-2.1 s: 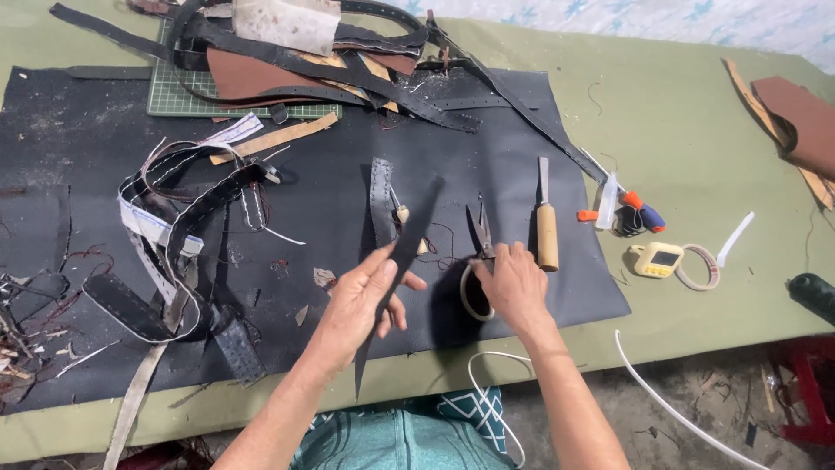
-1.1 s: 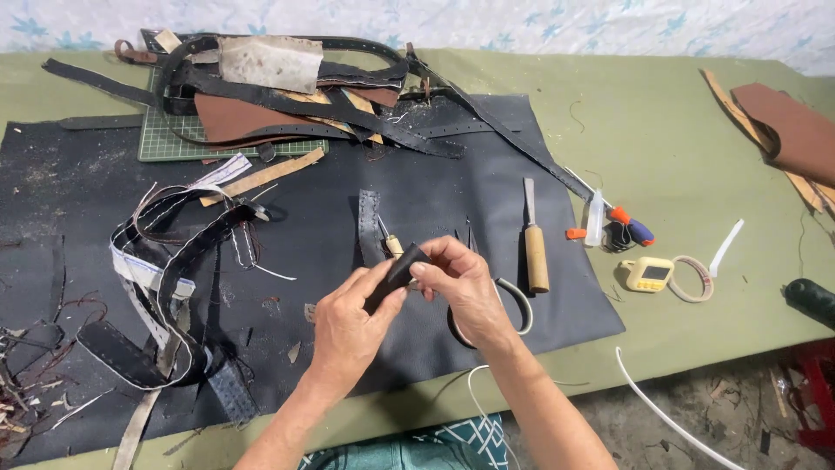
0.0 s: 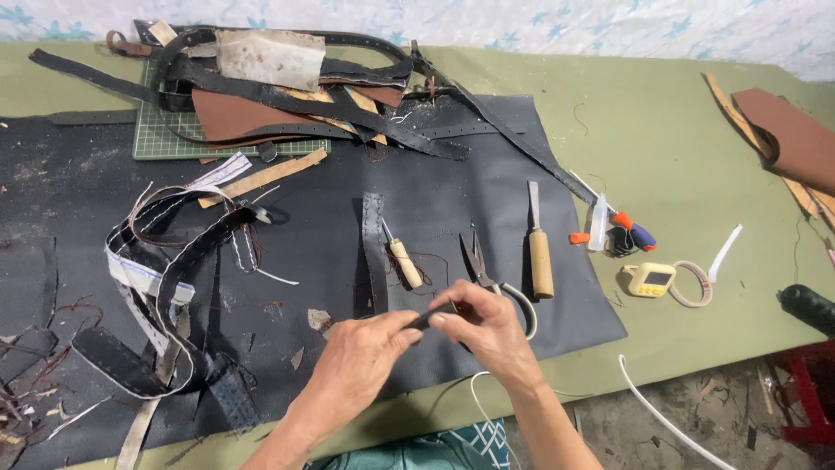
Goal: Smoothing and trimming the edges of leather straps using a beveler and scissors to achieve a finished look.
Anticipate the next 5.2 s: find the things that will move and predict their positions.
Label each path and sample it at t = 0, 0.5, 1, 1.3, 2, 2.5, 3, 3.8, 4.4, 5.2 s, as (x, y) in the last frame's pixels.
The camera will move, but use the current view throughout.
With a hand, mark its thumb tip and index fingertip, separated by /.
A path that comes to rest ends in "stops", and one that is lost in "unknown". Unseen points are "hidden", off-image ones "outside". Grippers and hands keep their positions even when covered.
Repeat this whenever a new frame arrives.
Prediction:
long black leather strip with pale backing: (412, 324) (455, 358) (485, 359) (458, 388) (383, 387) (395, 394) (402, 333) (399, 293) (369, 277) (375, 272)
large metal scissors: (487, 281) (487, 281) (487, 281) (487, 281) (487, 281) (487, 281) (487, 281) (487, 281) (479, 282) (517, 287)
curved black strap with stitch holes and grey underside: (376, 268) (376, 268) (378, 314) (381, 309) (399, 291) (342, 247) (321, 290) (303, 296) stops
left hand: (418, 333)/(422, 318) (448, 371)/(459, 362) (330, 329)/(333, 338) (366, 282)/(366, 287) (394, 281)/(383, 236) (337, 230)/(318, 201) (389, 260)/(373, 227) (362, 304)/(359, 296) (353, 258)/(352, 264) (384, 259)/(388, 249)
right hand: (431, 316)/(430, 311) (484, 360)/(483, 352) (552, 355)/(553, 346) (548, 344)/(537, 340) (470, 308)/(455, 300) (455, 328)/(449, 315) (455, 298)/(454, 274) (479, 283)/(485, 264) (463, 327)/(478, 283) (506, 316)/(512, 282)

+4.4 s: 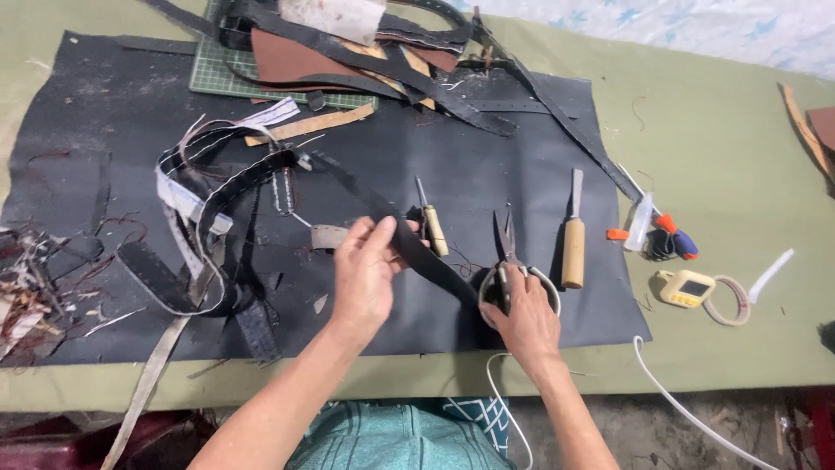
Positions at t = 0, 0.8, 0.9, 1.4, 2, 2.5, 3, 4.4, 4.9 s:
long black leather strip with pale backing: (402, 239) (412, 232) (416, 238) (431, 244) (427, 247) (428, 246) (439, 255) (448, 291) (451, 283)
large metal scissors: (510, 262) (548, 274) (569, 269) (545, 281) (523, 274) (501, 310) (506, 319) (538, 272) (510, 337)
left hand: (390, 219)/(388, 224) (423, 221)/(428, 211) (428, 226)/(434, 216) (441, 235)/(444, 234) (439, 241)/(446, 245) (437, 242)/(439, 255) (448, 250)/(440, 271) (453, 300)/(454, 302) (461, 279)/(457, 299)
right hand: (484, 308)/(505, 267) (530, 304)/(540, 271) (542, 297)/(544, 281) (527, 297)/(523, 280) (515, 315)/(495, 283) (488, 334)/(499, 272) (498, 340)/(480, 311) (508, 276)/(507, 261) (499, 358)/(479, 328)

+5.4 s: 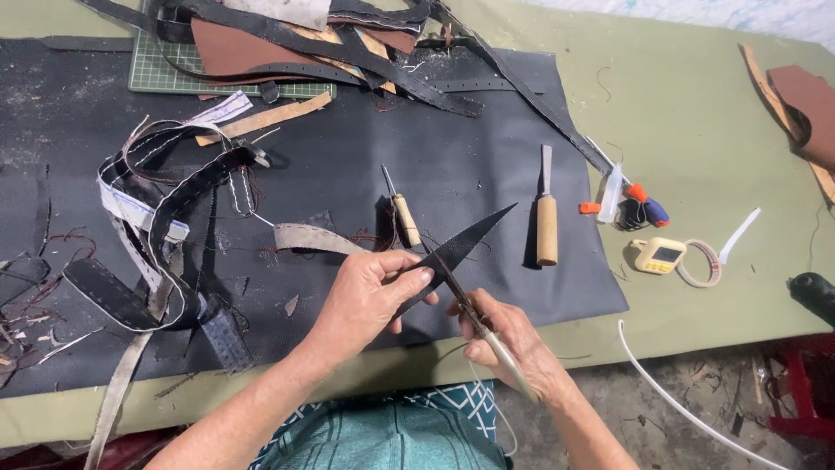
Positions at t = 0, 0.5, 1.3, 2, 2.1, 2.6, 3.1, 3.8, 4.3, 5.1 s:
long black leather strip with pale backing: (423, 274) (424, 274) (426, 280) (427, 298) (428, 299) (423, 309) (421, 323) (392, 280) (70, 305) (77, 279)
large metal scissors: (475, 317) (474, 316) (474, 320) (474, 326) (474, 327) (471, 330) (470, 329) (493, 324) (476, 325) (519, 279)
small black leather piece: hidden hidden hidden hidden hidden hidden (442, 328) hidden hidden (457, 274)
left hand: (430, 273)/(445, 282) (432, 272)/(446, 280) (435, 277)/(445, 288) (438, 286)/(424, 297) (440, 287)/(430, 300) (440, 291)/(419, 303) (444, 300)/(460, 312) (401, 285)/(393, 306) (195, 219)/(154, 208) (439, 287)/(442, 261)
right hand: (468, 350)/(451, 321) (464, 352)/(458, 325) (474, 353)/(464, 332) (473, 356)/(451, 335) (469, 353)/(451, 337) (463, 349)/(452, 345) (479, 355)/(434, 302) (485, 313)/(460, 325) (470, 359)/(452, 332) (476, 291)/(491, 273)

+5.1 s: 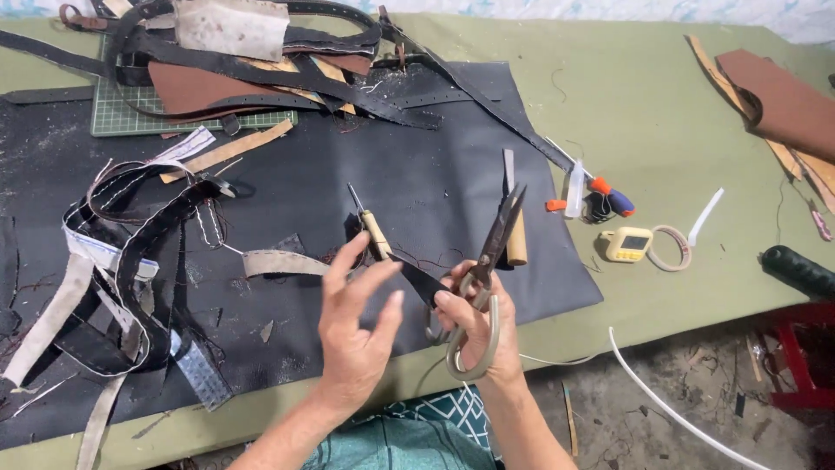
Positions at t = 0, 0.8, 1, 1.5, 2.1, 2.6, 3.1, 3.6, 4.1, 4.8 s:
large metal scissors: (480, 278) (439, 370) (418, 371) (393, 378) (392, 375) (396, 372) (397, 372) (406, 369) stops
small black leather piece: (420, 279) (343, 281) (316, 279) (345, 286) (353, 292) (355, 291) (359, 291) (366, 289) stops
left hand: (397, 293)/(395, 267) (346, 294)/(353, 304) (320, 293)/(325, 305) (345, 305)/(345, 316) (353, 308)/(352, 321) (356, 308)/(352, 324) (359, 307)/(357, 321) (367, 307)/(365, 320) stops
right hand: (439, 294)/(454, 274) (416, 399)/(416, 340) (398, 428)/(401, 337) (373, 438)/(374, 357) (375, 433)/(376, 360) (383, 429)/(379, 360) (384, 428)/(381, 361) (386, 421)/(391, 357) (387, 415)/(395, 360) (391, 413)/(395, 359)

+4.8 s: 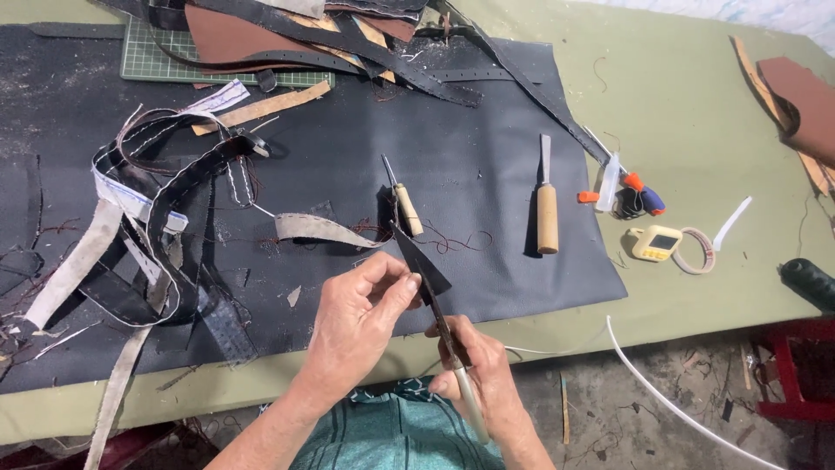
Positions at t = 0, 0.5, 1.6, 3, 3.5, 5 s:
large metal scissors: (450, 347) (454, 351) (457, 350) (458, 350) (457, 346) (441, 142)
small black leather piece: (417, 264) (430, 276) (434, 282) (437, 287) (434, 286) (243, 216)
left hand: (414, 277)/(416, 293) (427, 288)/(424, 309) (435, 289)/(429, 311) (433, 288)/(424, 311) (427, 284)/(420, 307) (227, 204)/(233, 205)
right hand: (435, 388)/(430, 336) (446, 388)/(429, 344) (451, 387)/(445, 351) (440, 385)/(436, 345) (440, 386)/(466, 359) (437, 150)/(445, 133)

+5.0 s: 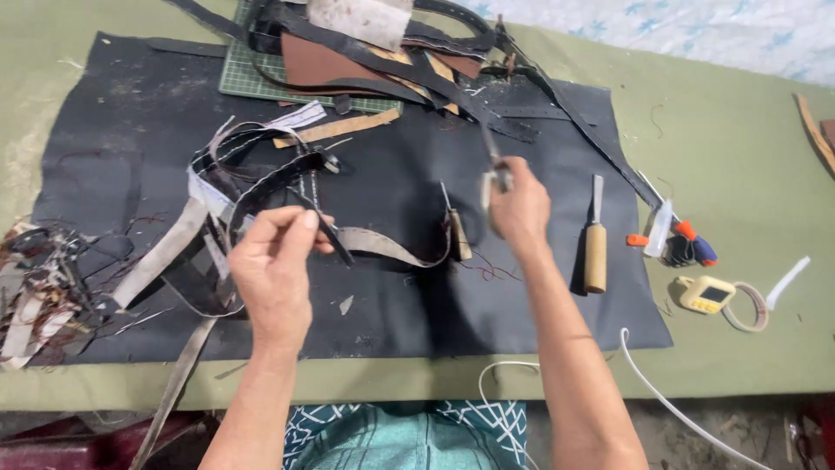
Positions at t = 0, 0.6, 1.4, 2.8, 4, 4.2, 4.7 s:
large metal scissors: (496, 174) (521, 209) (535, 216) stops
small black leather piece: (324, 228) (444, 223) (491, 258) (508, 336) (505, 338) (505, 347) (530, 299)
left hand: (312, 216)/(317, 217) (438, 212)/(441, 214) (474, 249)/(463, 229) (514, 329)/(509, 316) (507, 328)/(516, 323) (507, 336)/(517, 332) (436, 234)/(433, 235)
right hand: (491, 181)/(500, 166) (518, 227)/(533, 201) (496, 281)/(496, 277) (525, 356)/(522, 351) (506, 336)/(507, 324) (504, 337)/(508, 337) (533, 296)/(532, 292)

